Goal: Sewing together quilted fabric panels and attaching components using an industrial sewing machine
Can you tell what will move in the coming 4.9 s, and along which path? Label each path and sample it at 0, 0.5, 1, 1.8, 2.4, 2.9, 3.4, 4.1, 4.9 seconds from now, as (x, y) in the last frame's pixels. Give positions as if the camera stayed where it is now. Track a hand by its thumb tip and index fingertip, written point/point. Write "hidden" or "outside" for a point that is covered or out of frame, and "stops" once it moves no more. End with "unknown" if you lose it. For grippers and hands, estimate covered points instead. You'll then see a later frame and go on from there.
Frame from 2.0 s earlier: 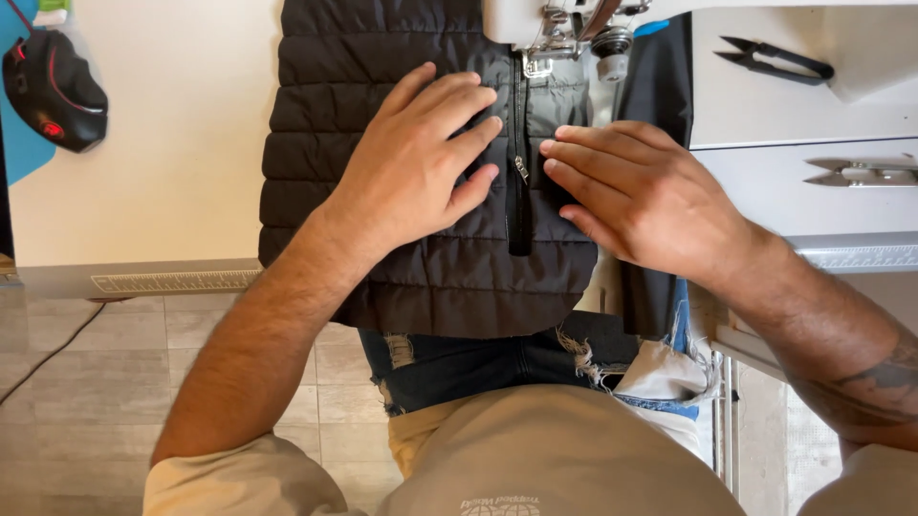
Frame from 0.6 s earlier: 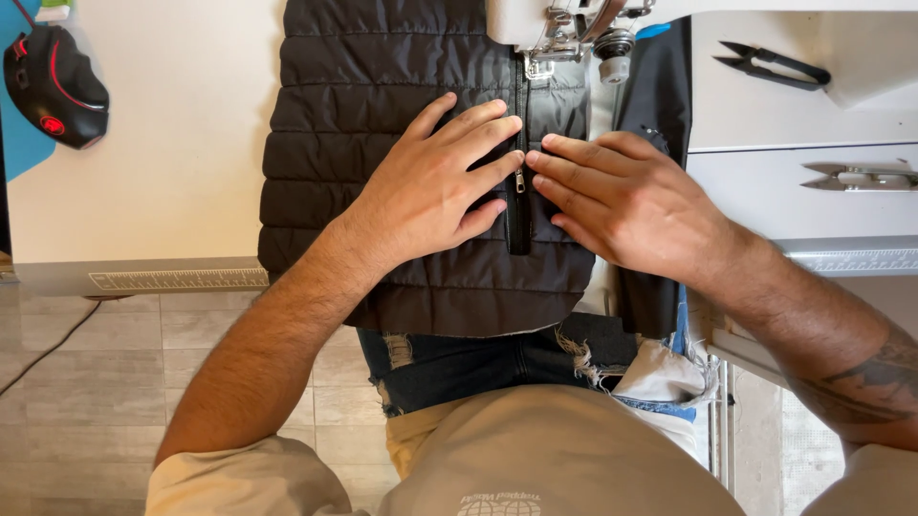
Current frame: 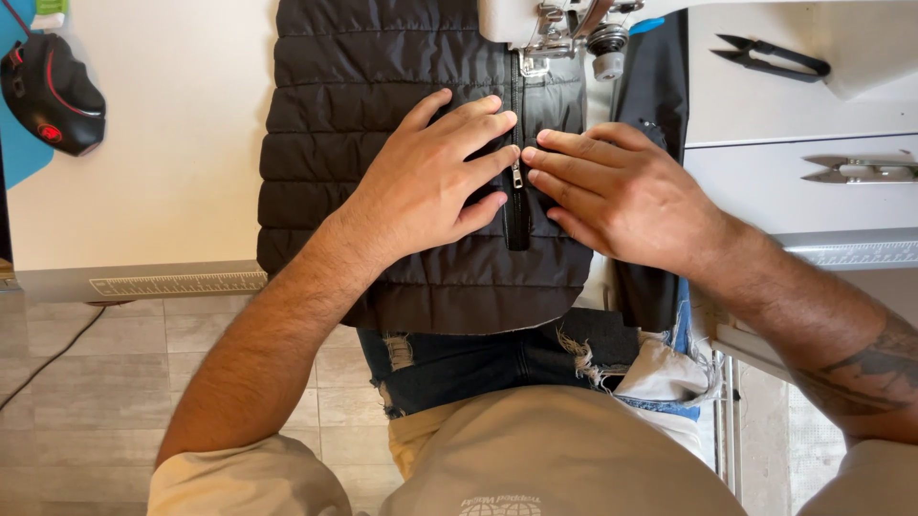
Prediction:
black quilted fabric panel with zipper: (433, 148) (432, 131) (430, 107) (428, 111) (432, 108) (429, 102) (427, 81) (422, 66) (422, 70)
left hand: (503, 192)/(507, 154) (504, 167)/(511, 133) (504, 142)/(512, 108) (487, 174)/(515, 135) (487, 180)/(515, 148) (494, 167)/(516, 136) (500, 149)/(515, 109) (504, 148)/(513, 104) (502, 160)/(511, 129)
right hand: (545, 207)/(532, 175) (549, 183)/(533, 149) (552, 163)/(535, 127) (549, 227)/(532, 194) (547, 231)/(529, 198) (548, 218)/(526, 183) (548, 190)/(527, 155) (546, 162)/(528, 131) (567, 173)/(540, 141)

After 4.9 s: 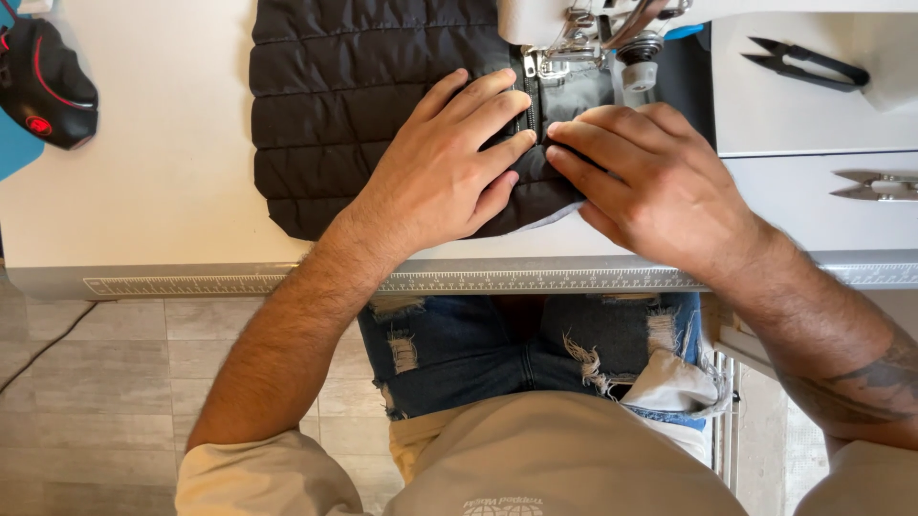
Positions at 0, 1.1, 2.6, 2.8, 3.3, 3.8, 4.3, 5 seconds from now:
black quilted fabric panel with zipper: (433, 72) (435, 73) (420, 43) (419, 39) (417, 38) (416, 33) (408, 11) (377, 143)
left hand: (516, 170)/(526, 137) (529, 216)/(529, 145) (534, 158)/(526, 97) (530, 153)/(526, 92) (531, 151)/(526, 89) (524, 156)/(526, 81) (330, 163)/(352, 71) (486, 315)/(487, 304)
right hand: (584, 184)/(557, 152) (567, 180)/(552, 164) (577, 155)/(561, 114) (576, 151)/(563, 108) (582, 138)/(567, 107) (582, 140)/(567, 102) (596, 131)/(595, 130) (633, 154)/(629, 157)

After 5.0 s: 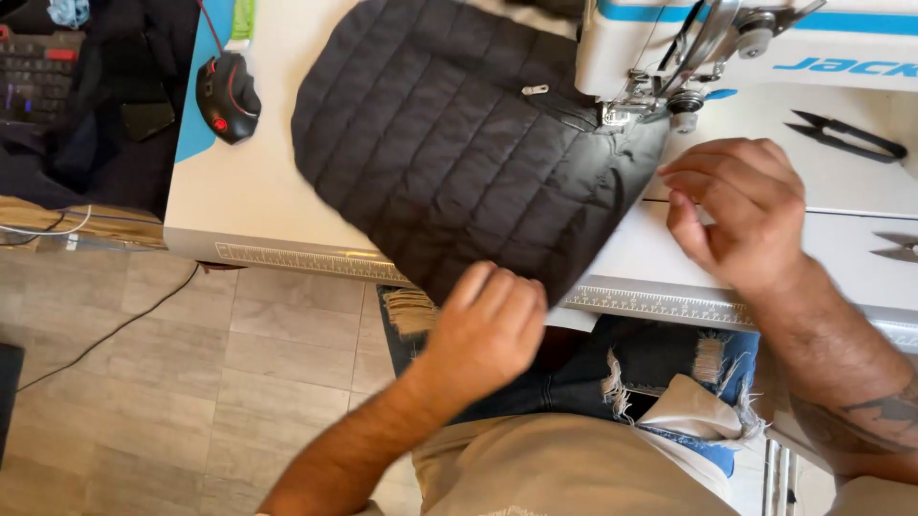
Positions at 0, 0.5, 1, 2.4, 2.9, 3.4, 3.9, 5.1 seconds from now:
black quilted fabric panel with zipper: (473, 151) (490, 192) (493, 190) (483, 192) (484, 193) (484, 193) (489, 185) (493, 173)
left hand: (535, 292)/(536, 288) (566, 231)/(554, 226) (549, 102)/(534, 108) (543, 101)/(549, 108) (542, 94)/(542, 110) (554, 101)/(544, 109) (585, 195)/(584, 113) (567, 309)/(587, 205)
right hand: (672, 185)/(669, 189) (679, 199)/(697, 215) (672, 183)/(690, 201) (573, 208)/(572, 159) (543, 195)/(551, 138) (622, 215)/(629, 190) (676, 174)/(673, 160) (645, 203)/(647, 163)

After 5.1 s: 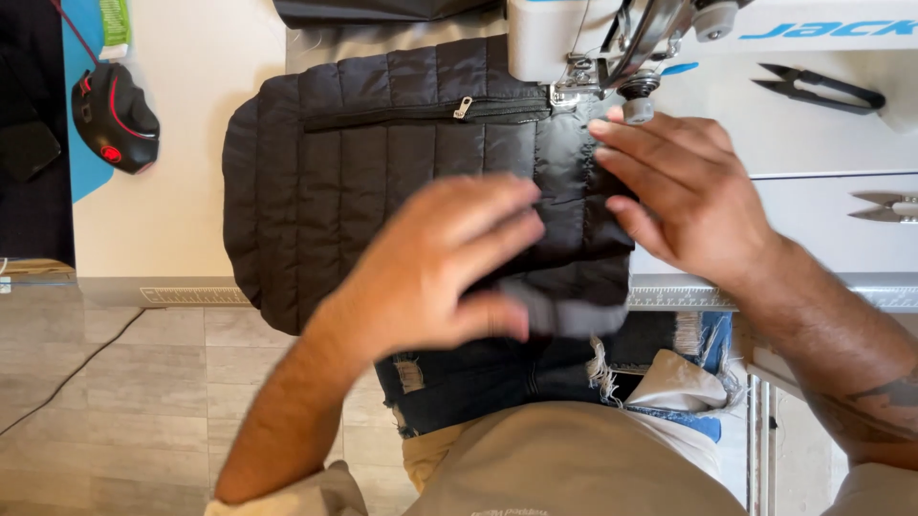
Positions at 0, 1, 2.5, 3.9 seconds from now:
left hand: (531, 340)/(539, 218) (506, 119)/(515, 113) (529, 126)/(534, 125) (533, 117)/(532, 116)
right hand: (605, 203)/(603, 155) (574, 211)/(580, 141) (573, 203)/(581, 136) (578, 181)/(582, 124)

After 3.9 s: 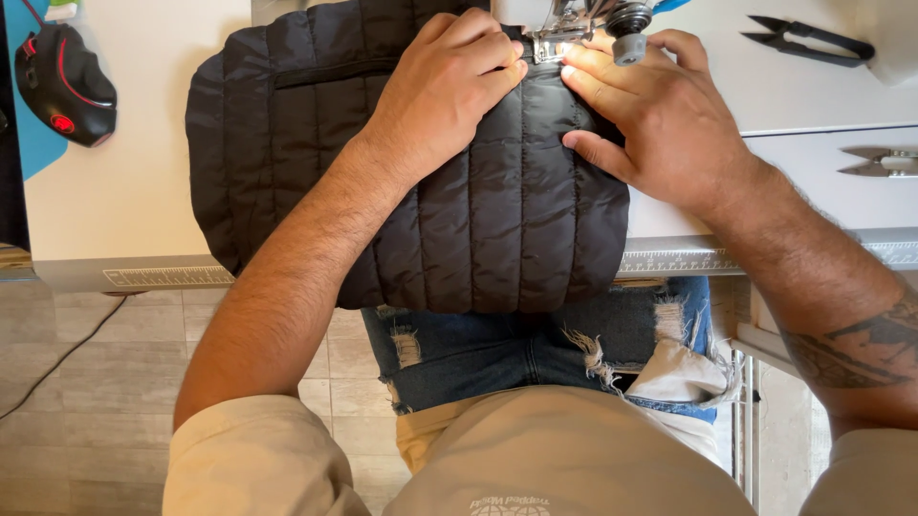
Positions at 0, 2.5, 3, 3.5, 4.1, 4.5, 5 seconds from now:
black quilted fabric panel with zipper: (412, 158) (422, 163) (431, 167) (438, 162) (448, 174) (573, 214) (625, 222)
black thread snips: (810, 40) (810, 40) (810, 40) (810, 40) (810, 41) (816, 113) outside
left hand: (517, 68)/(517, 68) outside unknown
right hand: (566, 138)/(569, 76) (610, 91)/(614, 85) (619, 86)/(640, 102) (620, 80)/(634, 94) (781, 104)/(795, 48) (826, 132)/(841, 84) outside

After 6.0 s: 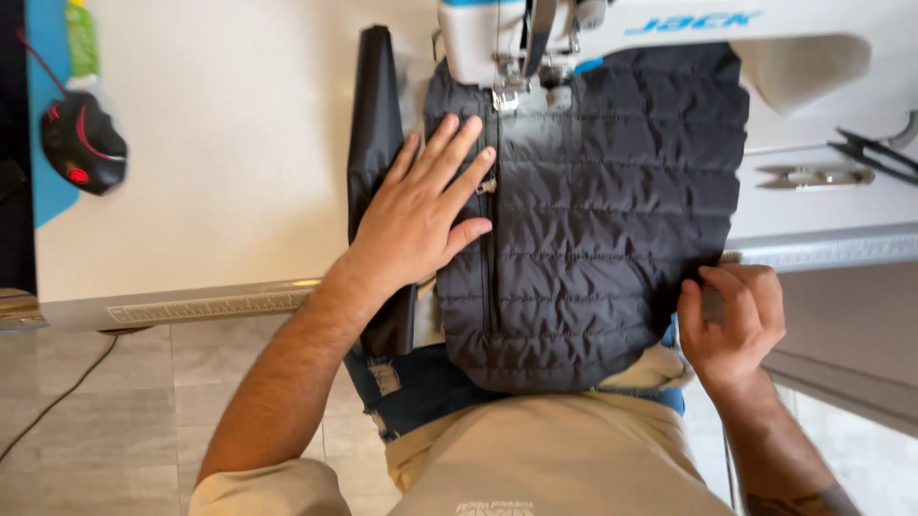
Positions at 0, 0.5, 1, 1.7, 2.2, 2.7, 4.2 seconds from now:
black quilted fabric panel with zipper: (585, 212) (596, 214) (588, 211) (589, 211) (588, 211) (584, 201) (578, 187)
left hand: (491, 222)/(493, 148) (503, 227)/(499, 164) (500, 226)/(494, 166) (503, 227)/(493, 168) (499, 228)/(490, 170) (488, 213)/(487, 154) (474, 202)/(478, 155)
right hand: (701, 272)/(709, 271) (725, 301)/(778, 283) (588, 231)/(587, 210) (517, 208)/(501, 174) (514, 209)/(499, 172) (515, 200)/(497, 158) (512, 237)/(499, 205)

